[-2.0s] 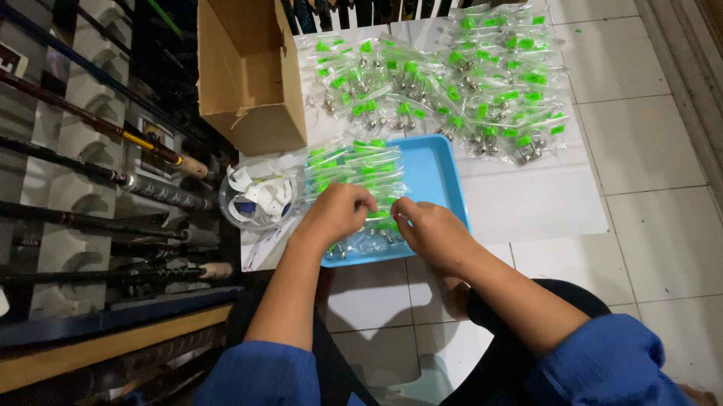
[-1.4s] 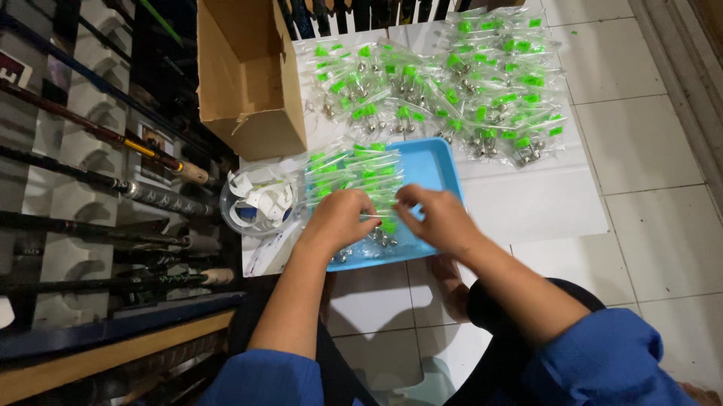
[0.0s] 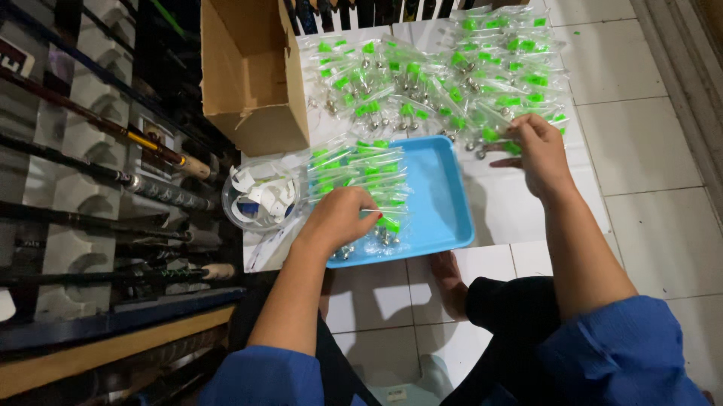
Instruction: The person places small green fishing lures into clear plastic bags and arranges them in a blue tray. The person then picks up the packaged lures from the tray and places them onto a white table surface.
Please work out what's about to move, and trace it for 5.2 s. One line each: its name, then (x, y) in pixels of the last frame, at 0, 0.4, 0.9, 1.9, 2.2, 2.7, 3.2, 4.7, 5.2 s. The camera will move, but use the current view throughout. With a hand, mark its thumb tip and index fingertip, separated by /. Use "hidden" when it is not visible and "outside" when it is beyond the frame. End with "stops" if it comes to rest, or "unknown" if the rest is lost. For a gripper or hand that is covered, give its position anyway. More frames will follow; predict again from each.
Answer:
clear bag with green lure: (488, 133) (387, 236) (383, 239) stops
clear bag with green lure: hidden hidden hidden hidden hidden hidden hidden (464, 107) (411, 152)
left hand: (378, 217)/(375, 215) (372, 214)/(375, 212) (370, 213)/(374, 212) (365, 208)/(367, 205) (336, 167)/(342, 155) (322, 157)/(331, 129) (299, 168)/(313, 150) (401, 141)/(404, 140) (414, 155)/(408, 146)
right hand: (512, 125)/(509, 125) (402, 231)/(400, 228) (398, 238)/(397, 228) (432, 176)/(412, 177) (452, 157)/(425, 152) (409, 145)/(405, 130) (383, 134)/(375, 132) (477, 115)/(475, 114) (425, 148)/(421, 142)

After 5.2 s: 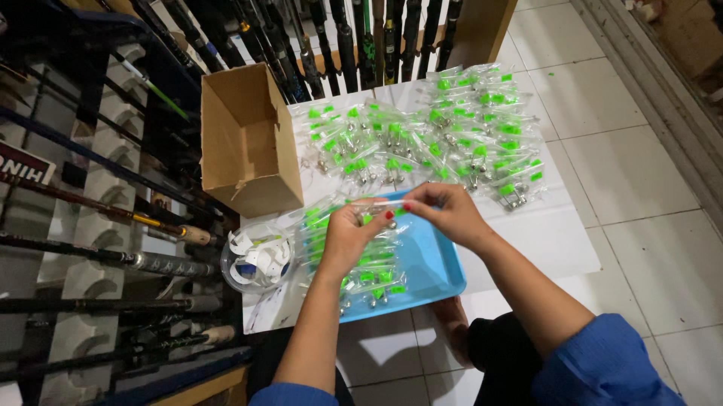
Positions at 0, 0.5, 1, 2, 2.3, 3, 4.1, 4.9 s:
clear bag with green lure: (390, 211) (415, 198) (400, 199) (398, 196) hidden hidden hidden hidden
clear bag with green lure: (394, 168) (394, 168) (394, 168) (406, 151) (402, 194) (401, 203) stops
left hand: (394, 212)/(390, 202) (367, 209)/(368, 194) (379, 214)/(381, 204) (375, 194)/(384, 188) (379, 195)/(386, 199) (389, 198)/(391, 198) stops
right hand: (405, 204)/(402, 198) (432, 178)/(430, 179) (410, 186)/(410, 184) (419, 151)/(423, 145) (425, 188)/(423, 184) (420, 195)/(420, 190) (457, 165)/(456, 159) (477, 148)/(466, 153)

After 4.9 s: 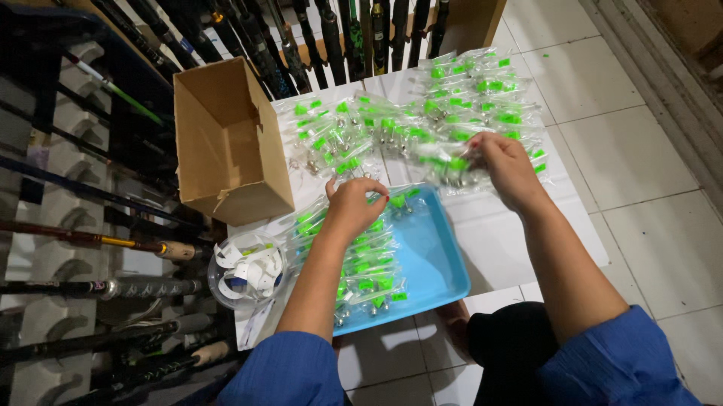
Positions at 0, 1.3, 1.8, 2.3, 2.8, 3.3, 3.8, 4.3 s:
clear bag with green lure: (443, 158) (405, 209) (406, 209) hidden hidden hidden hidden hidden
clear bag with green lure: hidden (511, 186) (495, 196) (405, 211) (405, 216) (410, 224) (410, 219) (405, 219)
left hand: (385, 198)/(388, 195) (391, 202)/(390, 199) (390, 198)/(391, 203) (390, 201)/(390, 198) (398, 209)/(395, 209) (404, 241)/(411, 226) (402, 204)/(399, 204) (385, 204)/(385, 207)
right hand: (477, 142)/(465, 148) (529, 167)/(520, 156) (515, 198)/(509, 196) (415, 213)/(416, 204) (424, 205)/(421, 194) (427, 267)/(429, 264) (412, 258)/(408, 251) (405, 250)/(405, 239)

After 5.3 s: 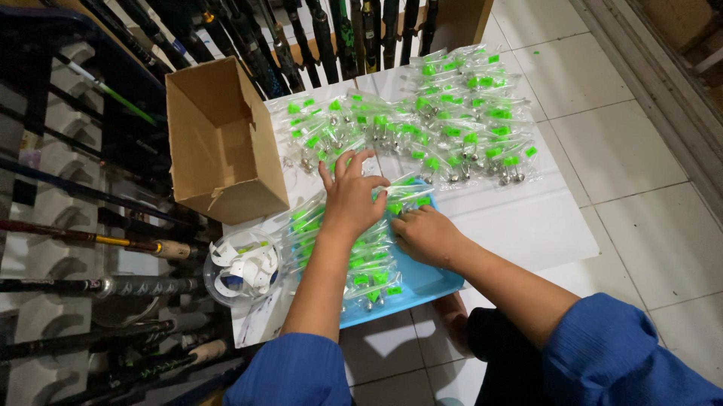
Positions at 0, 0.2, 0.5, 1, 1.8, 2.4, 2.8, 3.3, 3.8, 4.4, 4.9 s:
clear bag with green lure: (512, 165) (512, 165) (512, 165) (512, 165) (512, 165) (515, 164) (471, 183) (401, 219) stops
left hand: (381, 196)/(386, 190) (381, 204)/(382, 195) (381, 200)/(380, 198) (373, 199)/(376, 197) (395, 207)/(394, 201) (392, 198)/(392, 197) (391, 195)/(391, 196) (389, 192)/(389, 192) (393, 206)/(391, 205) stops
right hand: (400, 239)/(399, 231) (401, 240)/(399, 233) (399, 241)/(399, 233) (398, 239)/(400, 232) (404, 246)/(408, 235) (531, 162)/(560, 140) (492, 185)/(488, 169) (414, 219)/(411, 210) (427, 198)/(427, 189) (467, 169)/(462, 160) (506, 151)/(507, 143)

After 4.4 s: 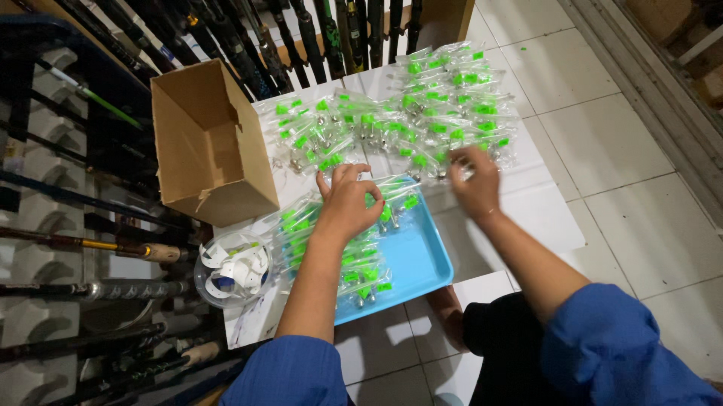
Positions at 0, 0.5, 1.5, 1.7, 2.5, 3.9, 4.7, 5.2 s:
clear bag with green lure: (485, 148) (481, 150) (393, 224) (389, 223) (388, 225) (387, 223) hidden hidden
clear bag with green lure: (458, 136) (458, 136) (458, 136) (458, 136) (458, 136) (441, 130) (413, 225) (406, 223)
left hand: (382, 204)/(379, 204) (380, 204)/(379, 203) (384, 220)/(385, 219) (377, 219)/(379, 220) (377, 217)/(378, 217) (380, 215)/(379, 212) (399, 220)/(401, 216) (386, 220)/(383, 218)
right hand: (454, 166)/(449, 157) (492, 147)/(493, 140) (399, 217)/(395, 211) (413, 213)/(409, 206) (398, 251)/(395, 249) (454, 142)/(456, 133) (421, 223)/(422, 220) (412, 213)/(412, 206)

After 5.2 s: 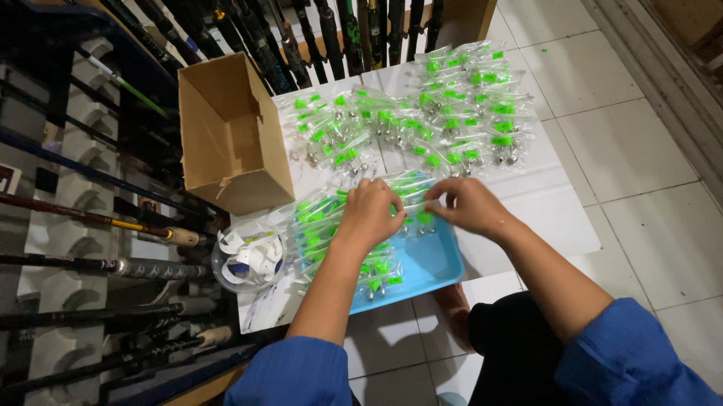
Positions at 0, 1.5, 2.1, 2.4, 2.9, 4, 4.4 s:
clear bag with green lure: (433, 161) (422, 229) (420, 228) (419, 232) (420, 234) (420, 234) hidden
clear bag with green lure: (456, 161) (456, 161) (456, 161) (456, 161) (456, 161) (466, 171) (425, 247)
left hand: (400, 214)/(398, 213) (399, 218)/(398, 212) (402, 232)/(400, 231) (397, 226)/(398, 229) (395, 228)/(394, 230) (424, 225)/(423, 218) (419, 229)/(418, 225)
right hand: (427, 208)/(427, 202) (435, 223)/(434, 219) (436, 221)/(437, 215) (420, 262)/(416, 268) (427, 219)/(427, 222) (472, 179)/(472, 164) (435, 251)/(431, 243)

